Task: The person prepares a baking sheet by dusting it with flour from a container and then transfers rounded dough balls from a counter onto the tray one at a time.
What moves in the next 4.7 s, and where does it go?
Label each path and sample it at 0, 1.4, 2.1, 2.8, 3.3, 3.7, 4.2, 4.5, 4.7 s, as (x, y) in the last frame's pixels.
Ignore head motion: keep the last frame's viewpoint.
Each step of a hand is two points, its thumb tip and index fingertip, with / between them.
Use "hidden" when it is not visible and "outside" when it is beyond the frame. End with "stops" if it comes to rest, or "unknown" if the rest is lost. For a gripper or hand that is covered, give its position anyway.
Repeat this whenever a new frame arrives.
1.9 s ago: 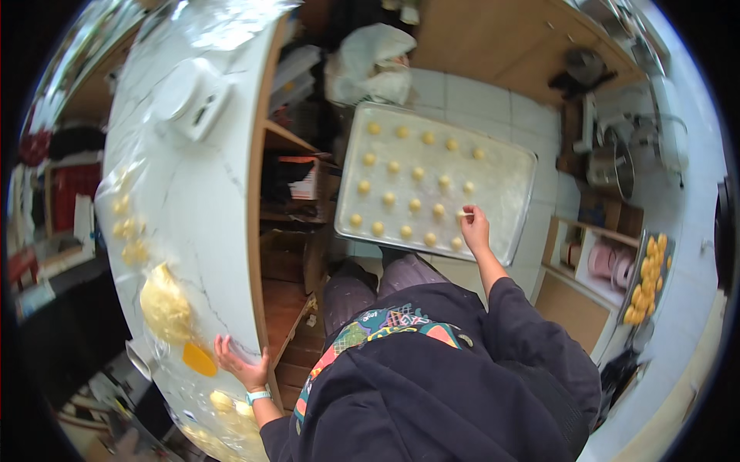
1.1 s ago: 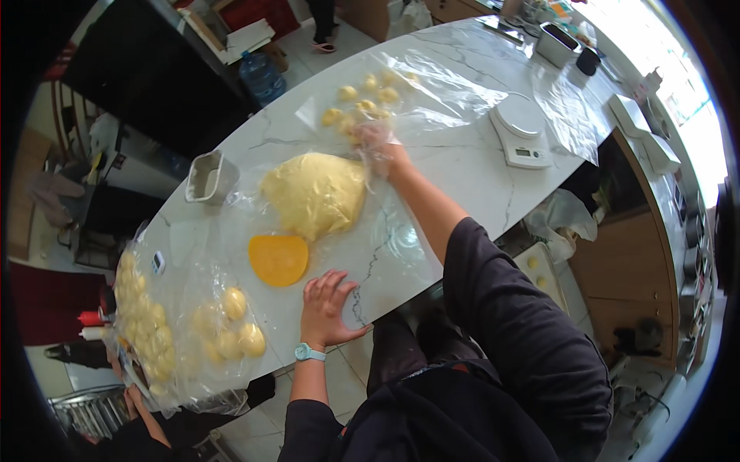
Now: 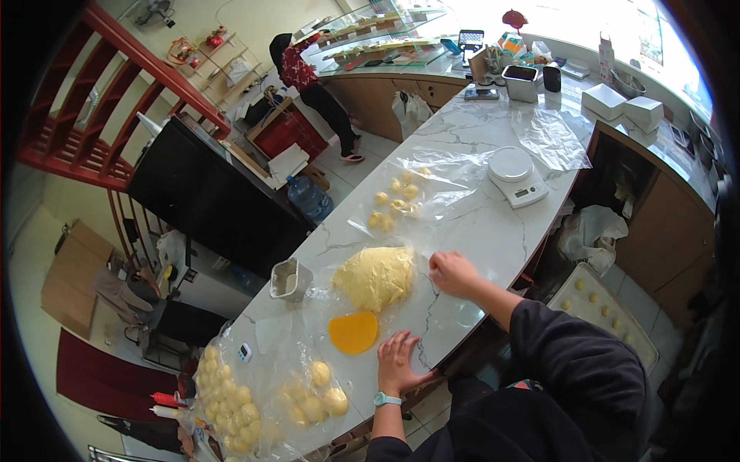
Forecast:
small dough ball: hidden hidden (469, 273) (469, 272) (581, 413) (584, 412) stops
small dough ball: (579, 401) (579, 401) (579, 401) (579, 401) (579, 401) (579, 401) (578, 399) (581, 371) (572, 307)
left hand: (434, 370)/(418, 338) (429, 370)/(410, 340) (431, 370)/(416, 339) (425, 373)/(414, 340) (401, 365)/(386, 332) (396, 358)/(383, 325) (397, 363)/(382, 332) (409, 370)/(392, 339) (419, 372)/(405, 340)
right hand: (434, 274)/(434, 268) (454, 291)/(453, 287) (460, 253)/(461, 230) (466, 285)/(459, 261) (574, 412)/(576, 412) (569, 415)/(579, 415) (560, 405)/(571, 401) (571, 378)/(571, 373) (560, 320)/(558, 306)

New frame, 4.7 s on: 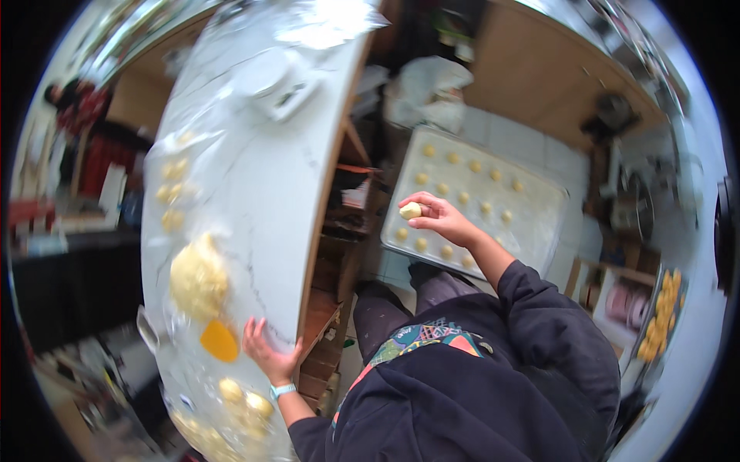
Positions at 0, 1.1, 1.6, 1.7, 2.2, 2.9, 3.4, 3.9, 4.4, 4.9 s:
small dough ball: (410, 210) hidden (264, 223) (293, 203) (492, 266) hidden hidden hidden hidden hidden
right hand: (412, 217)/(401, 201) (271, 212)/(269, 206) (277, 226)/(255, 211) (300, 212)/(285, 190) (485, 269)/(492, 263) (475, 218)/(473, 220) (222, 169)/(209, 157) (236, 187)/(230, 185) (287, 262)/(282, 258) (266, 215)/(265, 211)

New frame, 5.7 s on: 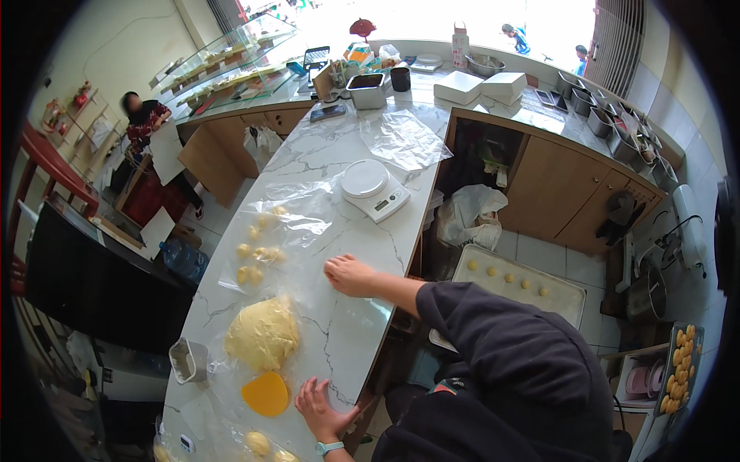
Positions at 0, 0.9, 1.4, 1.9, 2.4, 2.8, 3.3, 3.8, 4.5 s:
small dough ball: hidden hidden hidden hidden (353, 308) (451, 311) (551, 370) (556, 366) hidden
small dough ball: (276, 255) (276, 255) (276, 255) (276, 255) (276, 255) hidden hidden hidden (263, 266)
clear plastic sheet: (277, 234) (277, 234) (277, 234) (277, 234) (277, 234) (277, 234) (277, 234) (277, 234) (260, 247)
left hand: (358, 404)/(326, 385) (358, 400)/(327, 382) (354, 405)/(323, 386) (355, 404)/(324, 386) (351, 405)/(321, 385) (336, 404)/(306, 382) (328, 380)/(301, 355) (336, 398)/(306, 379) (359, 408)/(326, 391)
right hand: (332, 283)/(331, 279) (333, 276)/(328, 271) (326, 299)/(318, 294) (332, 321)/(327, 308) (341, 310)/(329, 302) (432, 317)/(425, 312) (539, 374)/(548, 374) (533, 336)/(535, 335) (274, 274)/(267, 259)

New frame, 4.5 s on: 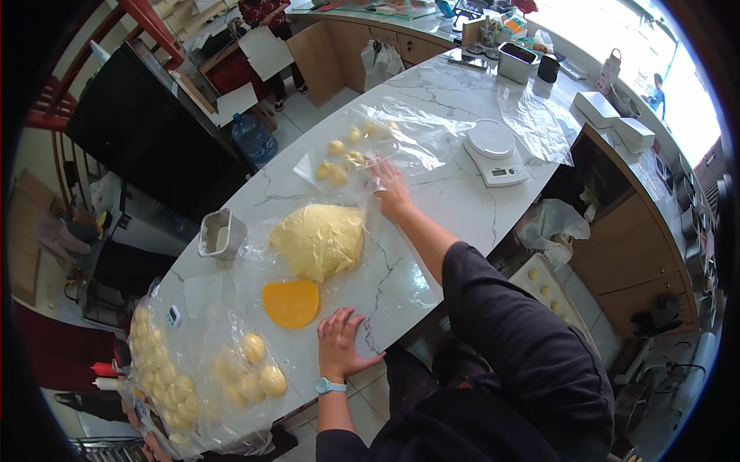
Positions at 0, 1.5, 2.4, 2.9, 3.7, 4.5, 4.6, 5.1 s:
small dough ball: (370, 164) hidden hidden hidden hidden (452, 239) (445, 229) (450, 238)
clear plastic sheet: (372, 144) (389, 140) stops
right hand: (370, 178)/(370, 160) (399, 227)/(398, 223) (399, 237)/(400, 232) (419, 256)/(412, 247) (409, 224)/(406, 217) (435, 237)/(437, 215) (421, 234)/(423, 214) (413, 249)/(406, 236)

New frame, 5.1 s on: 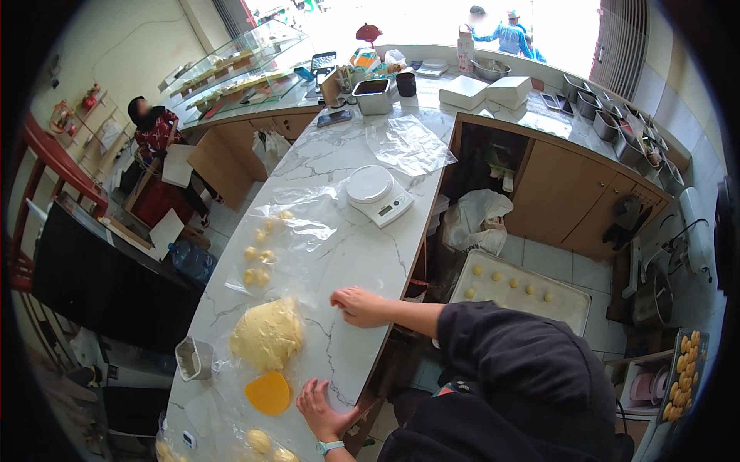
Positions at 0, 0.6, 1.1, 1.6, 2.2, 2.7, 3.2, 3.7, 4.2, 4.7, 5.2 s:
small dough ball: (359, 293) (367, 300) (361, 293) (369, 292) (357, 288) (524, 365) (538, 354) hidden hidden hidden hidden
right hand: (346, 312)/(334, 305) (363, 308)/(354, 300) (368, 299)/(351, 286) (365, 297)/(357, 291) (360, 297)/(350, 281) (521, 362)/(523, 361) (534, 357)/(542, 351) (534, 321)/(539, 316) (314, 294)/(311, 265) (290, 277)/(276, 259) (284, 273)/(277, 259)

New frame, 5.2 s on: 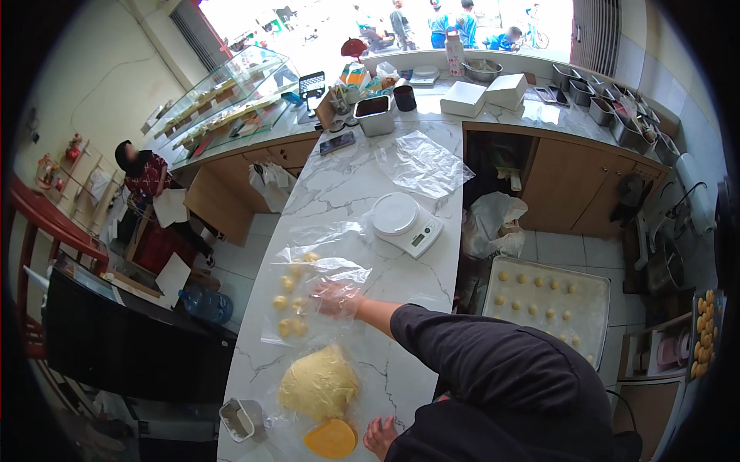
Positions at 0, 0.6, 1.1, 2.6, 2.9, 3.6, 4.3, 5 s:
small dough ball: (299, 305) (299, 305) (310, 295) hidden hidden hidden (418, 331) (417, 319)
clear plastic sheet: (318, 283) (330, 269) (330, 272) stops
right hand: (321, 310)/(310, 296) (324, 320)/(308, 303) (312, 303)/(303, 296) (404, 318)/(402, 312) (384, 336)/(384, 333) (379, 308)/(375, 305) (412, 335)/(406, 330) (403, 316)/(395, 302)

